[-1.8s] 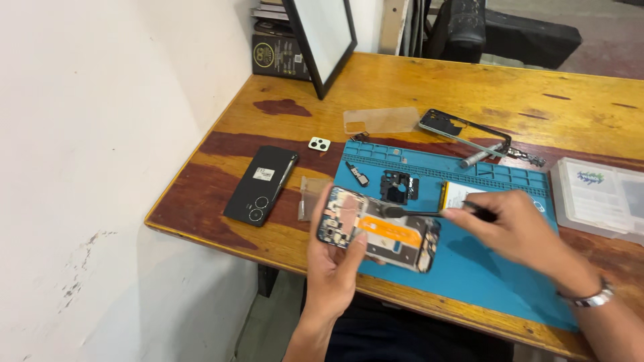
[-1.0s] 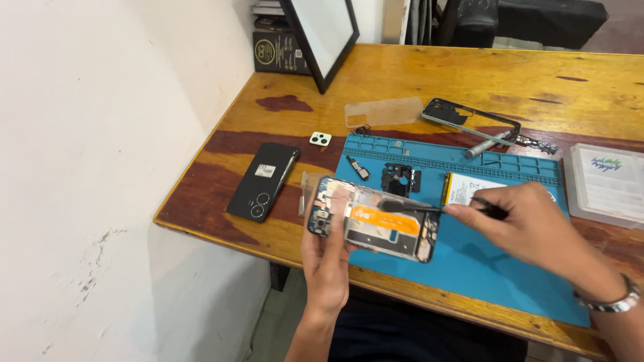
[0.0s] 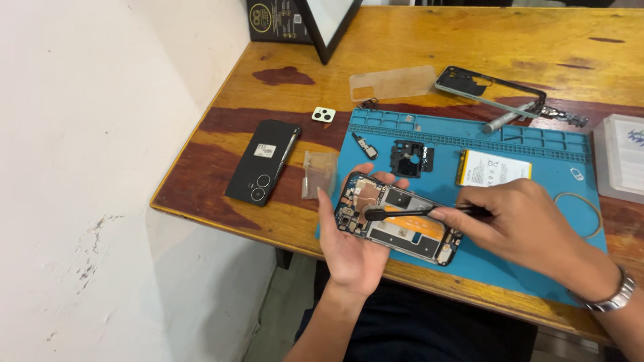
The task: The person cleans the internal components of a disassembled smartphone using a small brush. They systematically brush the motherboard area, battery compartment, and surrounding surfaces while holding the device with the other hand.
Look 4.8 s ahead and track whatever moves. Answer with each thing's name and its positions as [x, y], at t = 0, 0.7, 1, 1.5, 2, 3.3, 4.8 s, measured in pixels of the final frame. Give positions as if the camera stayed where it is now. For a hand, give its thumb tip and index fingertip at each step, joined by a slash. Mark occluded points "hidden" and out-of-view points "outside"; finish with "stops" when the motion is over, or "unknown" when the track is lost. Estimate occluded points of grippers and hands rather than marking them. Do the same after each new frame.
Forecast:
opened smartphone chassis with orange flex cable: [399, 219] [406, 219] [408, 222] [410, 221] [407, 222] [405, 222] [417, 258]
small black cleaning brush: [421, 212] [407, 220] [408, 227] [426, 206] [426, 207] [420, 215] [453, 167]
left hand: [318, 190]/[370, 166] [323, 191]/[381, 166] [320, 200]/[387, 169] [317, 197]/[386, 168] [315, 201]/[381, 174] [318, 198]/[378, 174] [337, 185]/[406, 186]
right hand: [442, 218]/[462, 217] [425, 228]/[458, 224] [431, 235]/[454, 230] [438, 212]/[460, 207] [442, 212]/[462, 218] [436, 221]/[462, 223] [496, 183]/[485, 182]

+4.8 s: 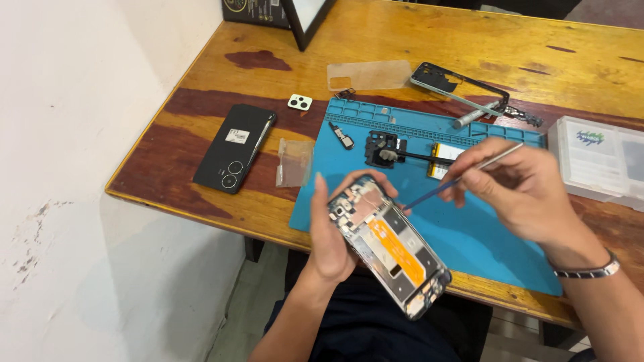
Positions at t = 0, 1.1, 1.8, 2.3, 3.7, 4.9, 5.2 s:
opened smartphone chassis with orange flex cable: [388, 246] [390, 260] [379, 220] [387, 225] [391, 230] [386, 228] [386, 227]
small black cleaning brush: [428, 158] [428, 158] [434, 132] [423, 198] [432, 209] [417, 297] [409, 301]
blue and silver pry tool: [463, 175] [460, 164] [478, 152] [466, 176] [470, 191] [440, 260] [434, 266]
left hand: [312, 173]/[380, 177] [338, 181]/[408, 202] [361, 207]/[361, 169] [388, 227]/[370, 174] [387, 241]/[370, 185] [395, 248]/[364, 184] [393, 248]/[366, 183]
right hand: [464, 175]/[454, 174] [458, 151]/[448, 165] [453, 153]/[460, 143] [437, 199]/[440, 197] [450, 219]/[456, 212] [411, 259]/[385, 233] [406, 250]/[380, 229]

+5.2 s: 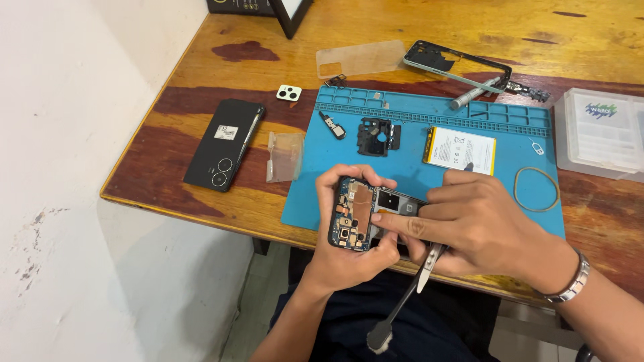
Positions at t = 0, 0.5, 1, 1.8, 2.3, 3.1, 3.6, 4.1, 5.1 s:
opened smartphone chassis with orange flex cable: [382, 217] [384, 217] [375, 215] [365, 218] [370, 220] [352, 205] [326, 204] [323, 207] [318, 192]
small black cleaning brush: [406, 294] [393, 300] [429, 195] [417, 186] [395, 212] [411, 170] [417, 213] [422, 161] [418, 165]
blue and silver pry tool: [434, 255] [422, 264] [462, 173] [454, 186] [431, 208] [453, 177] [446, 199] [463, 141] [453, 184]
left hand: [391, 238]/[360, 173] [392, 238]/[359, 177] [367, 213]/[348, 163] [274, 225]/[342, 155] [268, 241]/[348, 155] [249, 232]/[314, 146] [239, 180]/[289, 142] [244, 185]/[286, 148] [233, 202]/[266, 154]
right hand: [405, 239]/[375, 219] [403, 251]/[377, 214] [440, 180]/[451, 181] [424, 199]/[470, 198] [407, 224]/[455, 209] [421, 186]/[471, 181] [416, 227]/[476, 198] [446, 150]/[451, 137] [443, 179]/[435, 183]

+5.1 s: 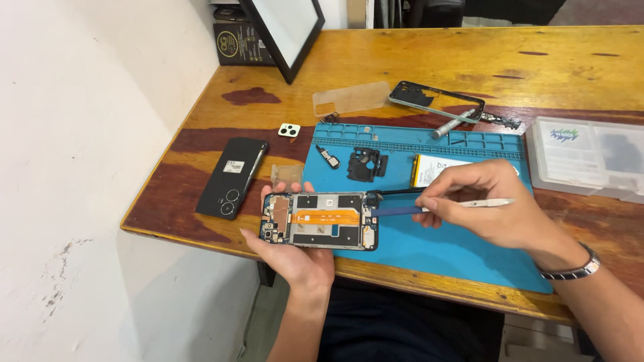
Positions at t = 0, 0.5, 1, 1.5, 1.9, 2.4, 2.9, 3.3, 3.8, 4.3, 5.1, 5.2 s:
opened smartphone chassis with orange flex cable: [319, 220] [319, 220] [316, 218] [339, 215] [365, 218] [372, 218] stops
small black cleaning brush: [411, 191] [411, 191] [411, 191] [411, 190] [417, 167] [450, 190] [457, 228] [453, 210] [445, 205] [438, 215] [445, 192] [444, 193]
blue and silver pry tool: [441, 207] [442, 206] [435, 200] [426, 162] [434, 142] [487, 171] [472, 179] [473, 174] [465, 174] [469, 184] [479, 162] [477, 163]
left hand: [240, 232]/[270, 186] [239, 233]/[269, 186] [237, 234]/[268, 189] [273, 203]/[287, 174] [362, 213]/[331, 172] [422, 262]/[412, 221] [417, 254]/[407, 222] [418, 257]/[406, 225] [412, 254]/[399, 226] [406, 252]/[394, 224] [407, 249]/[397, 219] [410, 250]/[398, 218]
right hand: [431, 203]/[424, 207] [429, 204]/[423, 209] [434, 201]/[419, 200] [425, 198]/[424, 181] [442, 177]/[433, 165] [456, 188]/[471, 178] [462, 233]/[465, 215] [460, 211]/[465, 204] [444, 202]/[456, 199] [442, 215]/[474, 221] [445, 189]/[457, 191] [444, 189]/[465, 197]

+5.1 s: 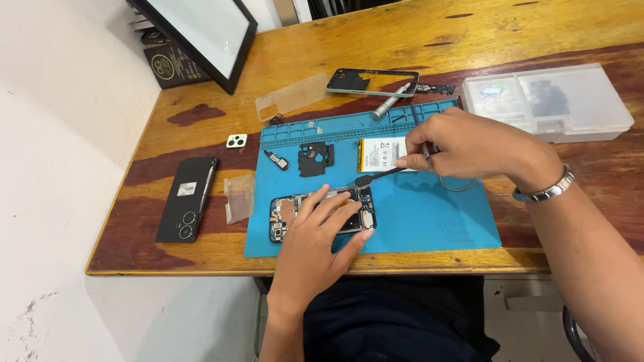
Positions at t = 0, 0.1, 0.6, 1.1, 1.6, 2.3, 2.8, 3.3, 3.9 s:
small black cleaning brush: [394, 170] [395, 171] [389, 175] [391, 149] [388, 147] [406, 115] [408, 120] [397, 129] [395, 131]
blue and silver pry tool: [421, 134] [421, 135] [417, 140] [422, 115] [413, 112] [441, 75] [445, 76] [425, 87] [425, 90]
right hand: [394, 167]/[409, 166] [395, 167]/[418, 170] [396, 168]/[422, 172] [393, 151]/[419, 150] [394, 148]/[416, 151] [415, 109]/[417, 104] [414, 113]/[419, 105] [400, 125]/[411, 118] [402, 129]/[412, 122]

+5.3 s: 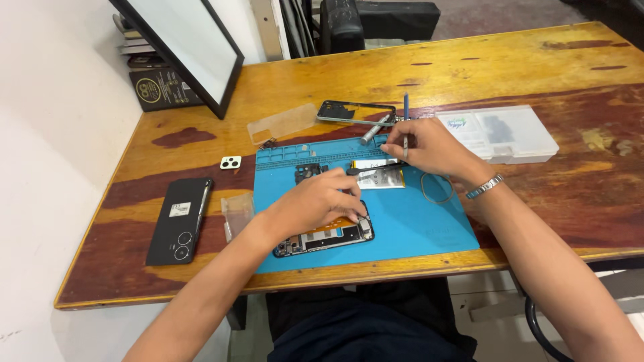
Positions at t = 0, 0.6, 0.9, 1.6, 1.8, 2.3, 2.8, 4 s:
opened smartphone chassis with orange flex cable: [322, 230] [322, 230] [322, 230] [322, 230] [322, 230] [322, 230] [326, 230] [317, 204]
small black cleaning brush: [384, 165] [384, 165] [384, 167] [384, 167] [385, 166] [383, 167] [383, 167] [403, 167]
blue and silver pry tool: [406, 126] [405, 128] [405, 129] [404, 130] [404, 130] [404, 132] [403, 133] [384, 177]
left hand: [357, 221]/[363, 215] [355, 221]/[369, 217] [355, 227]/[362, 202] [369, 242]/[359, 207] [369, 232]/[362, 196] [367, 235]/[359, 212] [369, 245]/[358, 221] [363, 204]/[332, 160]
right hand: [379, 150]/[382, 147] [375, 153]/[381, 148] [378, 153]/[385, 151] [378, 157]/[385, 153] [376, 157]/[381, 151] [376, 158]/[381, 152] [379, 160]/[386, 156] [353, 181]/[362, 191]

